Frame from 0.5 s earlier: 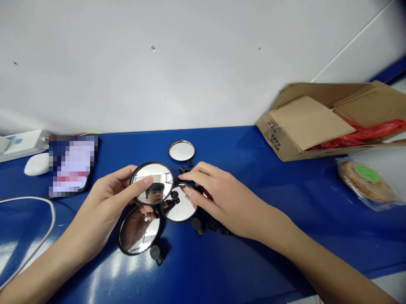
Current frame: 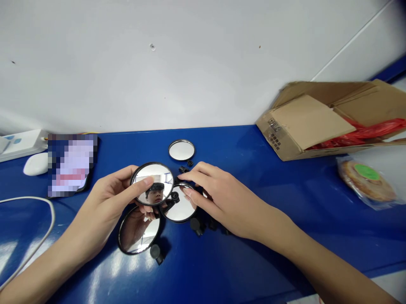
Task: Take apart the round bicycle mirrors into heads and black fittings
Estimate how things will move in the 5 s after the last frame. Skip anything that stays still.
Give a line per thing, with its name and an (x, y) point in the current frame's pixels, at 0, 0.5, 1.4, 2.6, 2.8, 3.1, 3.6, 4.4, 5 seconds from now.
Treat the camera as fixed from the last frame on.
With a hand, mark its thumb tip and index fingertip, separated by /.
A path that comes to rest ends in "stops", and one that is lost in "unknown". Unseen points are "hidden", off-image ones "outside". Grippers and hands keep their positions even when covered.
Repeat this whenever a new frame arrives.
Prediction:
round black-rimmed mirror head: (152, 183) (153, 184) (154, 185) (156, 185) (156, 185) (155, 186) (156, 185) (158, 187) (159, 188)
left hand: (156, 180)/(154, 179) (158, 180)/(153, 183) (157, 182)/(153, 184) (161, 190)/(153, 188) (161, 190)/(153, 189) (162, 187)/(154, 188) (159, 180)/(154, 189) (167, 188)/(157, 192) (164, 189)/(158, 193)

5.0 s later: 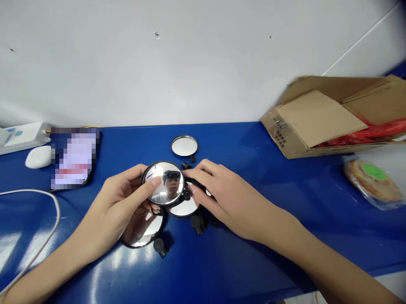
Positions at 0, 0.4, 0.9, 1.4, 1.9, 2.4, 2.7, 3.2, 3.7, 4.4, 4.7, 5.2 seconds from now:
round black-rimmed mirror head: (163, 183) (163, 184) (163, 183) (163, 183) (157, 174) (145, 167) (139, 164) (142, 169) (145, 171) (145, 172) (145, 172) (150, 176)
small black plastic fitting: (187, 166) (187, 166) (187, 166) (187, 166) (187, 166) (187, 166) (187, 166) (187, 167) (203, 170) (228, 156) (224, 154) (207, 162)
left hand: (168, 185)/(161, 188) (169, 184)/(161, 187) (169, 182)/(162, 188) (168, 179)/(160, 187) (160, 170)/(151, 186) (144, 163)/(148, 174) (142, 161)/(143, 167) (147, 162)/(145, 170) (148, 165)/(145, 173) (150, 164)/(145, 174) (149, 164)/(146, 174) (163, 183)/(153, 174)
right hand: (191, 185)/(182, 186) (192, 184)/(182, 185) (191, 184)/(183, 185) (191, 185)/(183, 185) (190, 186)/(182, 185) (195, 176)/(187, 176) (207, 160)/(196, 164) (200, 163)/(186, 167) (203, 161)/(195, 175) (211, 159)/(209, 161) (214, 158)/(210, 157) (197, 169)/(203, 160)

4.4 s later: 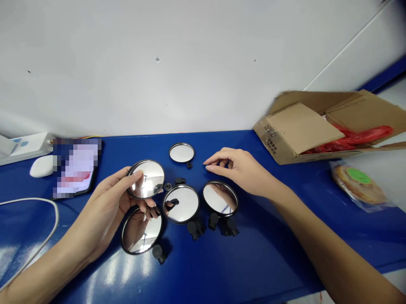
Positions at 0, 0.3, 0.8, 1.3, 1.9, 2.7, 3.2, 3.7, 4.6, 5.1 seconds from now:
round black-rimmed mirror head: (146, 179) (146, 179) (151, 182) (155, 192) (154, 193) (156, 191) (169, 189) (171, 203) (140, 227) hidden
small black plastic fitting: (223, 163) (220, 161) (203, 169) (190, 183) (192, 183) (191, 186) (195, 199) (192, 220) (156, 252) hidden
left hand: (151, 171)/(146, 181) (150, 171)/(146, 181) (163, 189)/(153, 180) (167, 194)/(157, 199) (163, 195)/(155, 208) (171, 192)/(160, 185) (174, 208)/(168, 167) (179, 228)/(175, 179) (127, 260)/(153, 219) unknown
right hand: (207, 166)/(205, 168) (210, 165)/(206, 164) (194, 175)/(199, 167) (183, 186)/(191, 183) (183, 190)/(184, 183) (181, 195)/(178, 184) (185, 195)/(196, 199) (173, 226)/(194, 221) (196, 203)/(199, 218) (200, 195)/(207, 216)

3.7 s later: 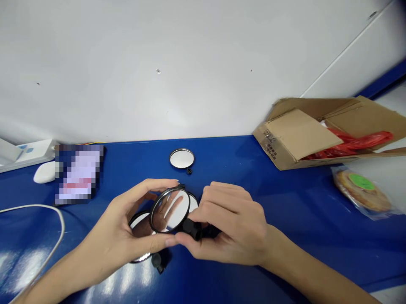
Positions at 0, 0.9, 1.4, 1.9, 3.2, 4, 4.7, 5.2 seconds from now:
round black-rimmed mirror head: (170, 210) (140, 234) hidden hidden (137, 235) stops
small black plastic fitting: (192, 228) (155, 261) hidden hidden (149, 263) stops
left hand: (178, 236)/(175, 185) (126, 269)/(152, 226) unknown
right hand: (172, 234)/(193, 229) (195, 210)/(198, 226) (198, 202)/(206, 223) (197, 202)/(211, 226) (190, 189)/(187, 181) (193, 180)/(176, 180) (196, 179)/(186, 184) (197, 171)/(190, 175)

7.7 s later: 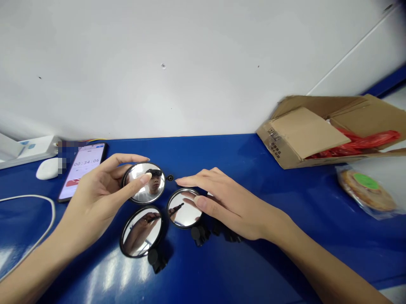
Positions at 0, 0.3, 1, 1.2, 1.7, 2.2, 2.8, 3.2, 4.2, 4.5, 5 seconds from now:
round black-rimmed mirror head: (144, 182) (145, 183) (151, 197) (143, 189) (136, 187) (138, 186) (151, 201) (149, 197) (153, 202) stops
small black plastic fitting: hidden hidden hidden hidden (210, 160) (216, 169) (199, 183) (197, 185) (196, 191) stops
left hand: (157, 174)/(149, 161) (158, 174)/(150, 164) (158, 182)/(155, 170) (149, 170)/(144, 167) (154, 176)/(144, 162) (156, 177)/(148, 164) (171, 194)/(157, 178) (169, 196)/(156, 177) (175, 201)/(163, 184) (175, 203)/(164, 185) (173, 203)/(166, 187)
right hand: (190, 197)/(175, 187) (194, 190)/(181, 180) (208, 185)/(193, 179) (211, 176)/(198, 175) (215, 174)/(201, 170) (216, 169)/(210, 172) (194, 186)/(201, 186) (193, 188)/(193, 187) (192, 193)/(190, 201) (192, 194)/(189, 202) (191, 194)/(191, 205)

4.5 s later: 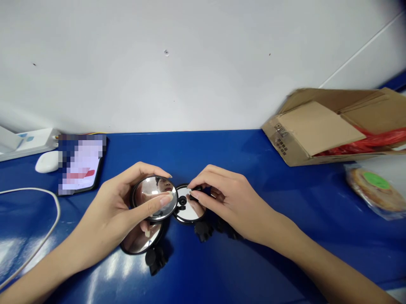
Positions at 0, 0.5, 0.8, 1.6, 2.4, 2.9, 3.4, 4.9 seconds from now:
round black-rimmed mirror head: (155, 198) (156, 198) (156, 198) (155, 199) (157, 200) (158, 202) (160, 204) (161, 206)
left hand: (177, 199)/(166, 180) (175, 198)/(168, 182) (173, 202)/(167, 183) (173, 205)/(168, 182) (179, 206)/(169, 185) (177, 204)/(172, 186) (179, 207)/(171, 189) (175, 211)/(171, 190)

